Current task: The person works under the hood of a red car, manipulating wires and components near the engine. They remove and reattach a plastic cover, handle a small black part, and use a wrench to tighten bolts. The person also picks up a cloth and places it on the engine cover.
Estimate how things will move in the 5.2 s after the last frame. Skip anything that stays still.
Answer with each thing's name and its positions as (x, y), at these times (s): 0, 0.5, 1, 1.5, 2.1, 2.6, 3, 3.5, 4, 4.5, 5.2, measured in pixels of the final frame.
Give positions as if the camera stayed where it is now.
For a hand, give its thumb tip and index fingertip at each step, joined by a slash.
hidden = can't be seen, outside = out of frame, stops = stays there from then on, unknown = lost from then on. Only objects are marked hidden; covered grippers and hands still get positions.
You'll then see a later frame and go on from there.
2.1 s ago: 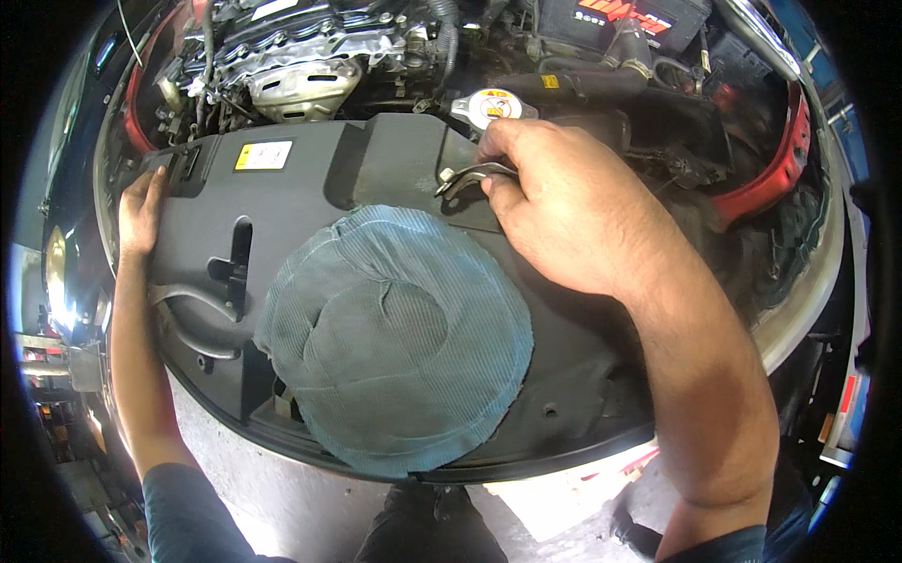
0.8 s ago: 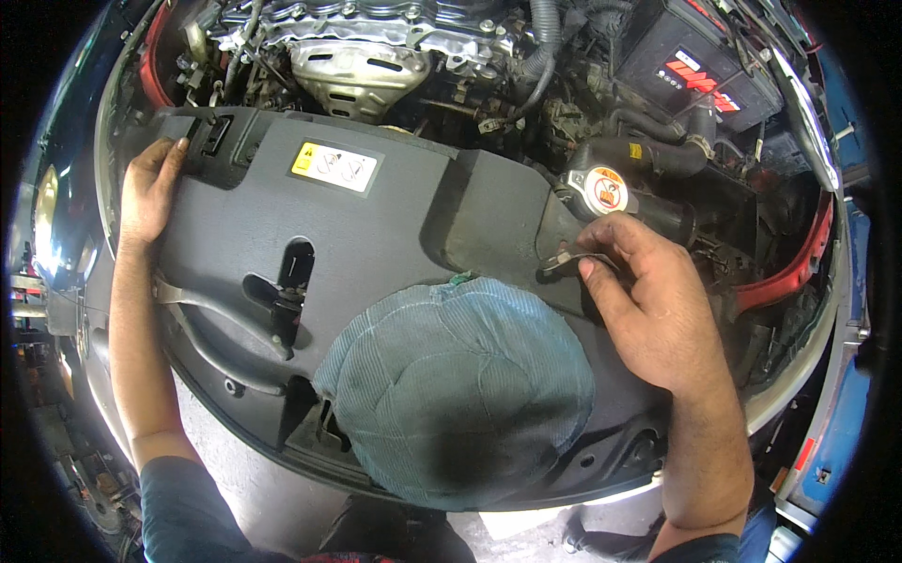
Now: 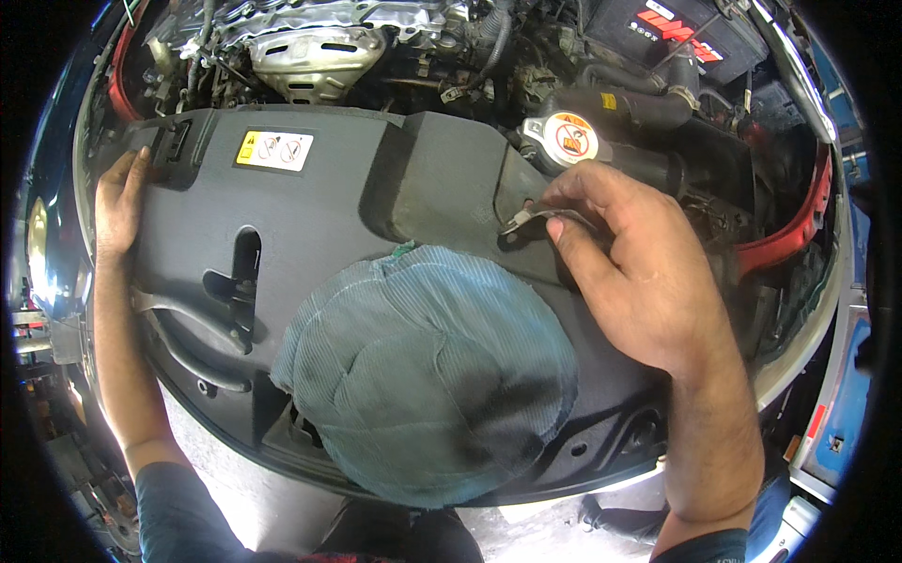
small bent metal wrench: (540, 211) (545, 208) (553, 216) (576, 240) (554, 233) (541, 232) (531, 252) (529, 244) (533, 223) (530, 221) (435, 83)
left hand: (143, 150)/(143, 172) (144, 148)/(145, 163) (156, 146)/(155, 165) (166, 154)/(160, 176) (180, 152)/(172, 177) (173, 155)/(171, 176) (168, 162)/(164, 182) (170, 159)/(167, 181) (173, 150)/(174, 171) (171, 151)/(171, 171) (170, 158)/(170, 169)
right hand: (570, 225)/(564, 205) (562, 221)/(561, 199) (569, 225)/(573, 201) (592, 243)/(594, 212) (559, 239)/(577, 213) (548, 246)/(567, 221) (541, 263)/(560, 236) (536, 256)/(556, 229) (539, 242)/(558, 214) (535, 235)/(551, 219) (438, 80)/(432, 78)

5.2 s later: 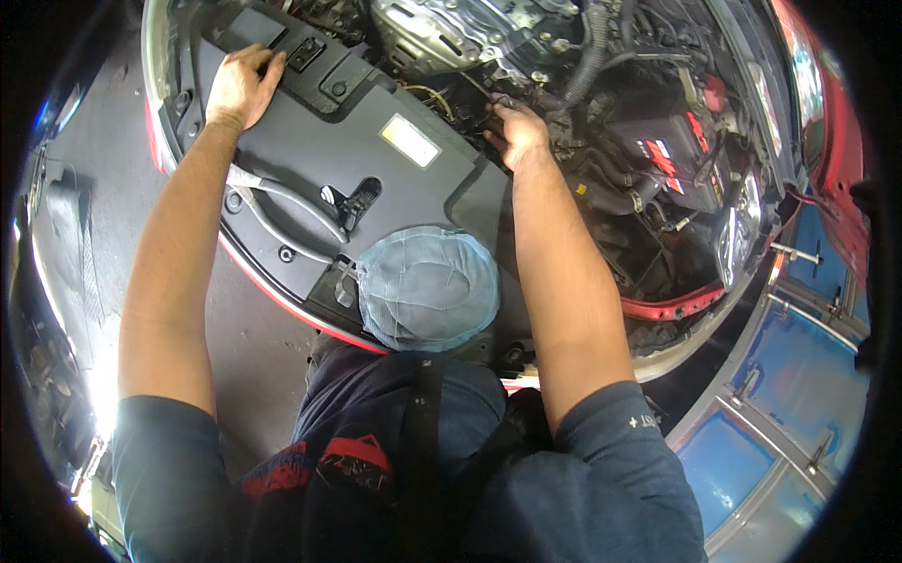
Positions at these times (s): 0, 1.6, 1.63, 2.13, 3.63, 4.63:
right hand: (498, 102)/(495, 96) (536, 88)/(526, 97) (535, 90)/(526, 99) (534, 91)/(525, 94) (514, 105)/(512, 102) (524, 97)/(506, 105)

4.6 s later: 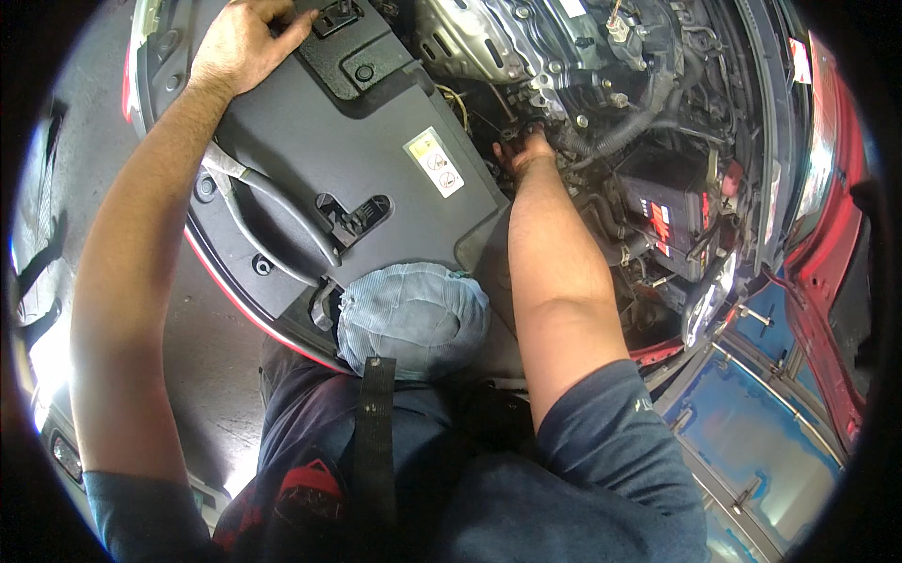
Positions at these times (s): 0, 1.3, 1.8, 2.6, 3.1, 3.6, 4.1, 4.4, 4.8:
right hand: (538, 120)/(516, 122) (542, 122)/(510, 123) (538, 123)/(509, 126) (528, 121)/(495, 129) (529, 123)/(501, 134) (526, 137)/(512, 137) (507, 149)/(512, 151) stops

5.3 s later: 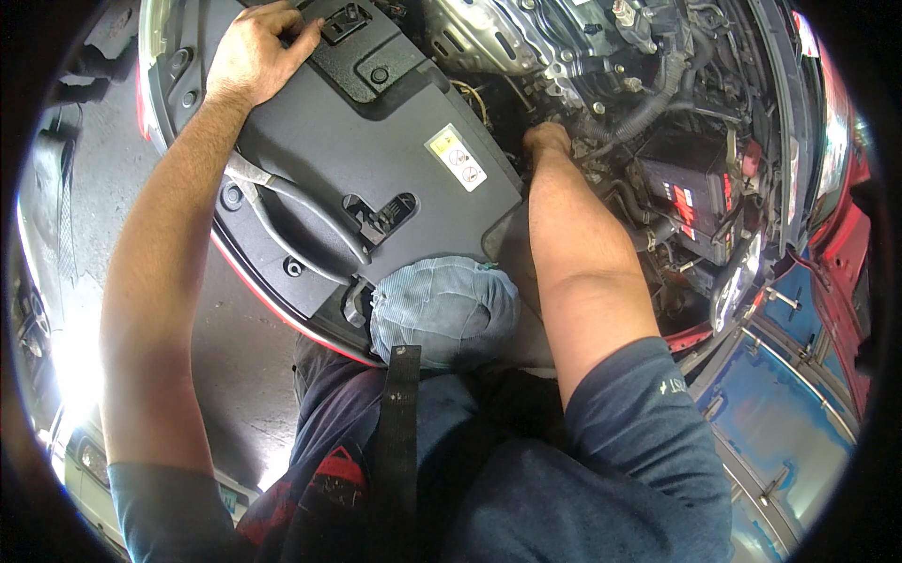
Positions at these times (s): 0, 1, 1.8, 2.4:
right hand: (529, 138)/(538, 136) (528, 134)/(538, 135) (528, 131)/(534, 137) (651, 193)/(644, 188)

